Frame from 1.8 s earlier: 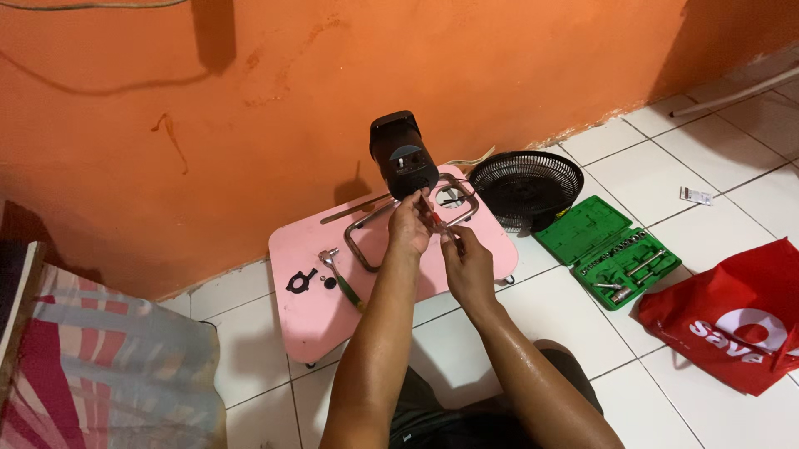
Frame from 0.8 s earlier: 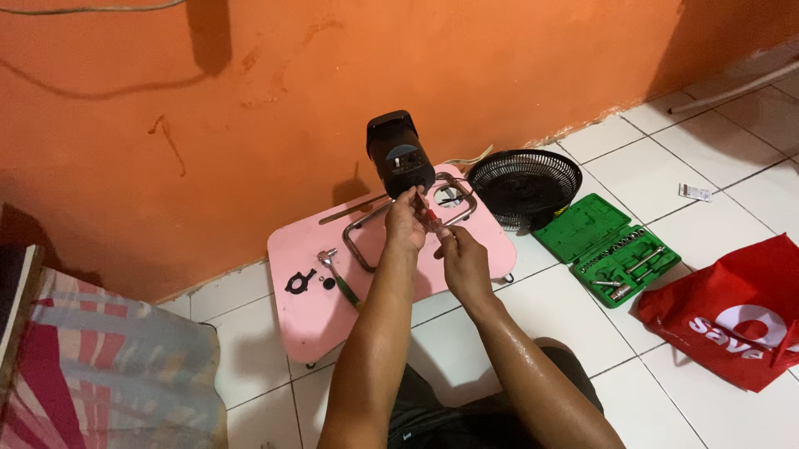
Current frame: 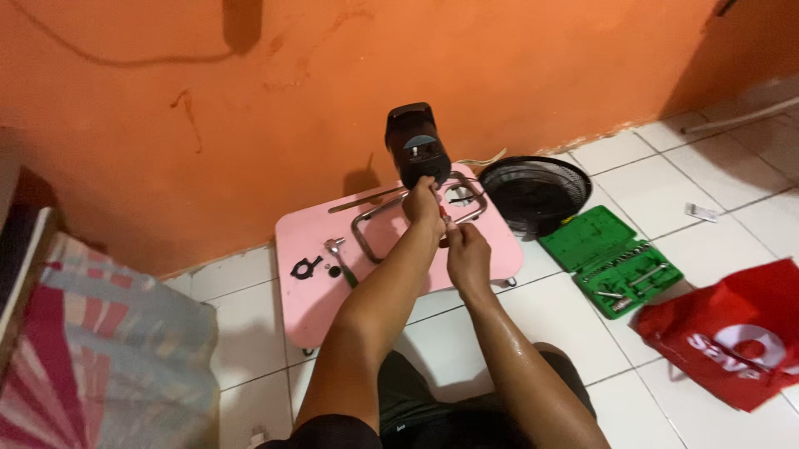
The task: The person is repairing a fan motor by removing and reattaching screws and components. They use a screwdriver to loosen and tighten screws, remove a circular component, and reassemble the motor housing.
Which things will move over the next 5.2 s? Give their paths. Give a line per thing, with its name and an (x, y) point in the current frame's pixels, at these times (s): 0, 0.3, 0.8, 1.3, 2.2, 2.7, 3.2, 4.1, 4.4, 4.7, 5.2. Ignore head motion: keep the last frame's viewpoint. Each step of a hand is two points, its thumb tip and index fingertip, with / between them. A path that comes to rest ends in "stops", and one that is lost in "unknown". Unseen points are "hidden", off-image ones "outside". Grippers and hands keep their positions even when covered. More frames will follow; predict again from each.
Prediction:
left hand: (429, 177)/(432, 186) (418, 185)/(421, 194) (417, 147)/(417, 152) (428, 182)/(393, 162) (426, 179)/(389, 162) (425, 181)/(390, 164) (425, 180)/(390, 164) (427, 181)/(390, 164) (426, 180)/(389, 163) (425, 181)/(391, 164) (407, 139)/(380, 146)
right hand: (451, 224)/(448, 234) (452, 221)/(453, 225) (450, 219)/(453, 226) (461, 219)/(458, 221) (451, 216)/(450, 221) (450, 218)/(451, 222) (453, 216)/(446, 221) (445, 216)/(454, 219) (450, 215)/(449, 221) (450, 216)/(447, 226) (446, 216)/(455, 217)

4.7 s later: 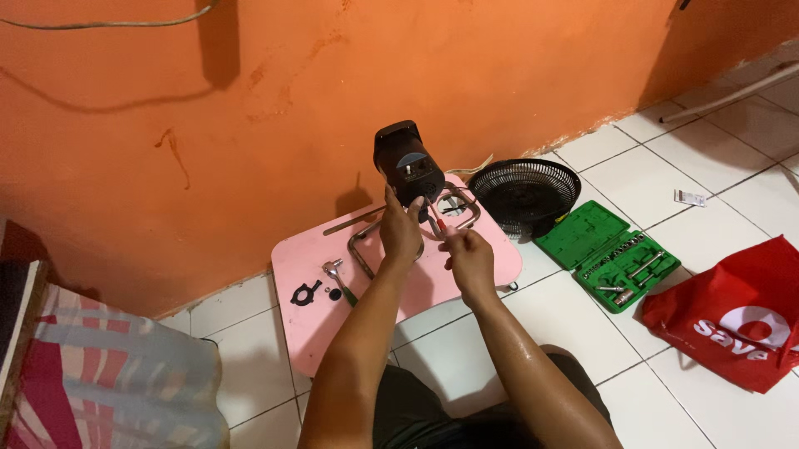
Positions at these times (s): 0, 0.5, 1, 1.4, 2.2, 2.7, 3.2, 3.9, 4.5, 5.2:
left hand: (420, 199)/(384, 185) (398, 159)/(372, 167) (399, 159)/(377, 165) (398, 158)/(373, 165) (397, 162)/(375, 170) (394, 163)/(375, 171) (392, 161)/(375, 165) (426, 199)/(385, 164) (422, 199)/(402, 163) (424, 199)/(399, 167)

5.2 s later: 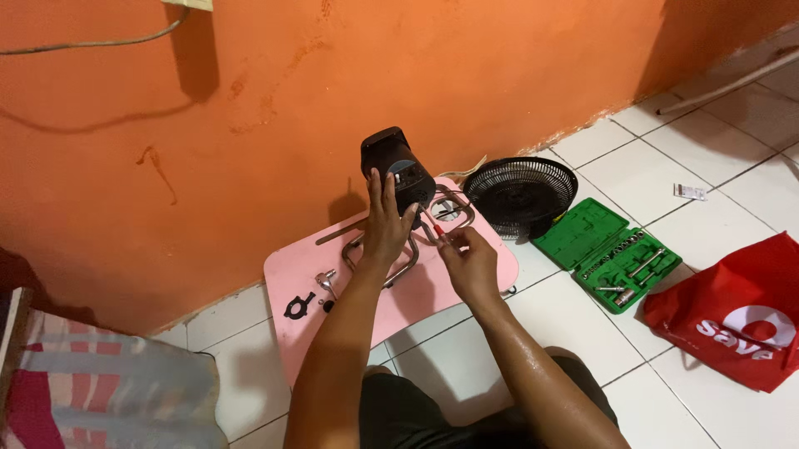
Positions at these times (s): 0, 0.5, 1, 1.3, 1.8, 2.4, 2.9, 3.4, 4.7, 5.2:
red-handled screwdriver: (441, 232) (444, 230) (442, 231) (442, 233) (441, 232) (440, 229) (443, 228) (440, 228) (464, 248) (405, 289)
left hand: (416, 205)/(389, 173) (418, 206)/(390, 174) (417, 205)/(390, 174) (418, 205)/(390, 175) (416, 202)/(389, 173) (418, 203)/(389, 173) (416, 203)/(387, 173) (416, 202)/(388, 173) (414, 233)/(414, 229) (402, 271)/(405, 277)
right hand: (441, 242)/(448, 239) (447, 241)/(448, 246) (448, 239)/(447, 245) (442, 243)/(448, 240) (442, 237)/(447, 239) (452, 236)/(447, 245) (454, 230)/(446, 241) (451, 230)/(449, 243) (469, 258)/(471, 257) (451, 283)/(454, 268)

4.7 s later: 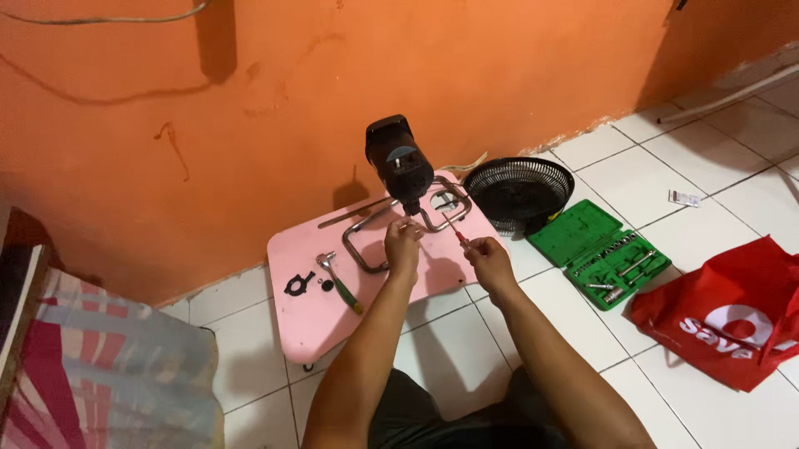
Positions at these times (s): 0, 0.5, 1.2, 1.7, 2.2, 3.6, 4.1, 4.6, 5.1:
red-handled screwdriver: (461, 238) (403, 277) (369, 302) (369, 292) stops
round black knob: (327, 286) (327, 286) (327, 286) (327, 286) (327, 286) (311, 285) (308, 280) (298, 290) (325, 255)
small black stemmed knob: (310, 276) (310, 276) (310, 276) (310, 276) (310, 276) (310, 276) (318, 267) (327, 258) (337, 249)
left hand: (414, 224)/(414, 220) (400, 260)/(403, 267) (363, 284)/(358, 275) (439, 200)/(380, 188) (440, 183)/(381, 190) (313, 288)/(303, 284) (301, 285)/(300, 277) (294, 295)/(295, 286) (311, 259)/(320, 249)
right hand: (466, 249)/(467, 249) (447, 273)/(451, 260) (446, 276)/(445, 274) (446, 282)/(449, 267) (429, 280)/(437, 254) (442, 276)/(436, 263) (379, 273)/(388, 262) (313, 287)/(311, 282) (340, 260)/(337, 246)

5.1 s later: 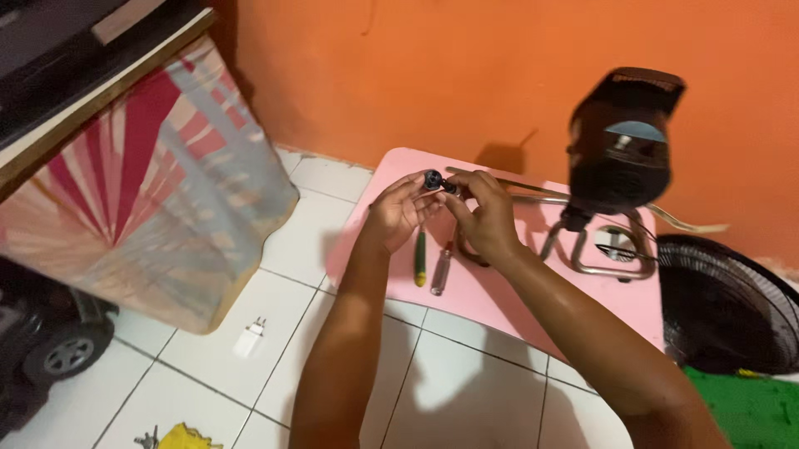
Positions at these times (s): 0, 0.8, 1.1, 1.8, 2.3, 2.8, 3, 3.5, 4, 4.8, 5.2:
round black knob: (432, 181) (514, 172) (537, 164) (557, 166) (560, 166) (562, 167) (565, 160) (596, 134) (606, 134) (623, 140) hidden
small black stemmed knob: (449, 187) (519, 186) (561, 170) (661, 132) (652, 133) (638, 133) (638, 134) (647, 139) (646, 142) stops
left hand: (416, 177)/(432, 175) (491, 169)/(502, 162) (523, 172)/(522, 153) (541, 174)/(541, 155) (546, 174)/(545, 155) (550, 173)/(547, 156) (554, 168)/(550, 144) (579, 142)/(578, 118) (594, 144)/(592, 121) (602, 145)/(612, 137) (610, 145)/(625, 143)
right hand: (442, 200)/(452, 184) (518, 198)/(526, 175) (649, 136)/(664, 119) (658, 142)/(657, 130) (650, 143)/(658, 130) (645, 142)/(647, 133) (641, 144)/(648, 132) (660, 142)/(666, 126) (650, 148)/(654, 135) stops

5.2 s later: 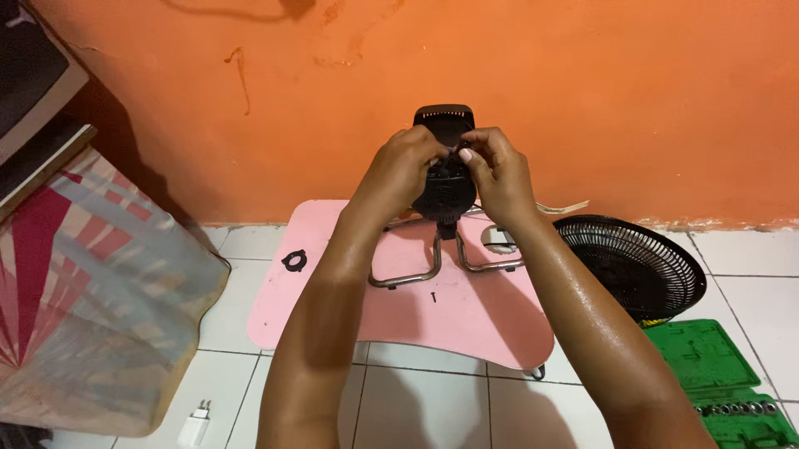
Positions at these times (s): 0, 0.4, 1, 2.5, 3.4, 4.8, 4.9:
round black knob: hidden hidden hidden (399, 139) (417, 138) (436, 145) (437, 145)
small black stemmed knob: (459, 147) (460, 148) (458, 150) (489, 172) hidden hidden hidden
left hand: (433, 156)/(443, 152) (430, 159)/(428, 147) (439, 152)/(422, 160) (389, 134)/(396, 135) (407, 138)/(410, 134) (433, 146)/(433, 140) (433, 145)/(433, 138)
right hand: (465, 153)/(467, 141) (464, 155)/(466, 142) (463, 157)/(465, 146) (501, 170)/(488, 158) (445, 226)/(460, 194) (440, 221)/(479, 169) (440, 223)/(480, 171)

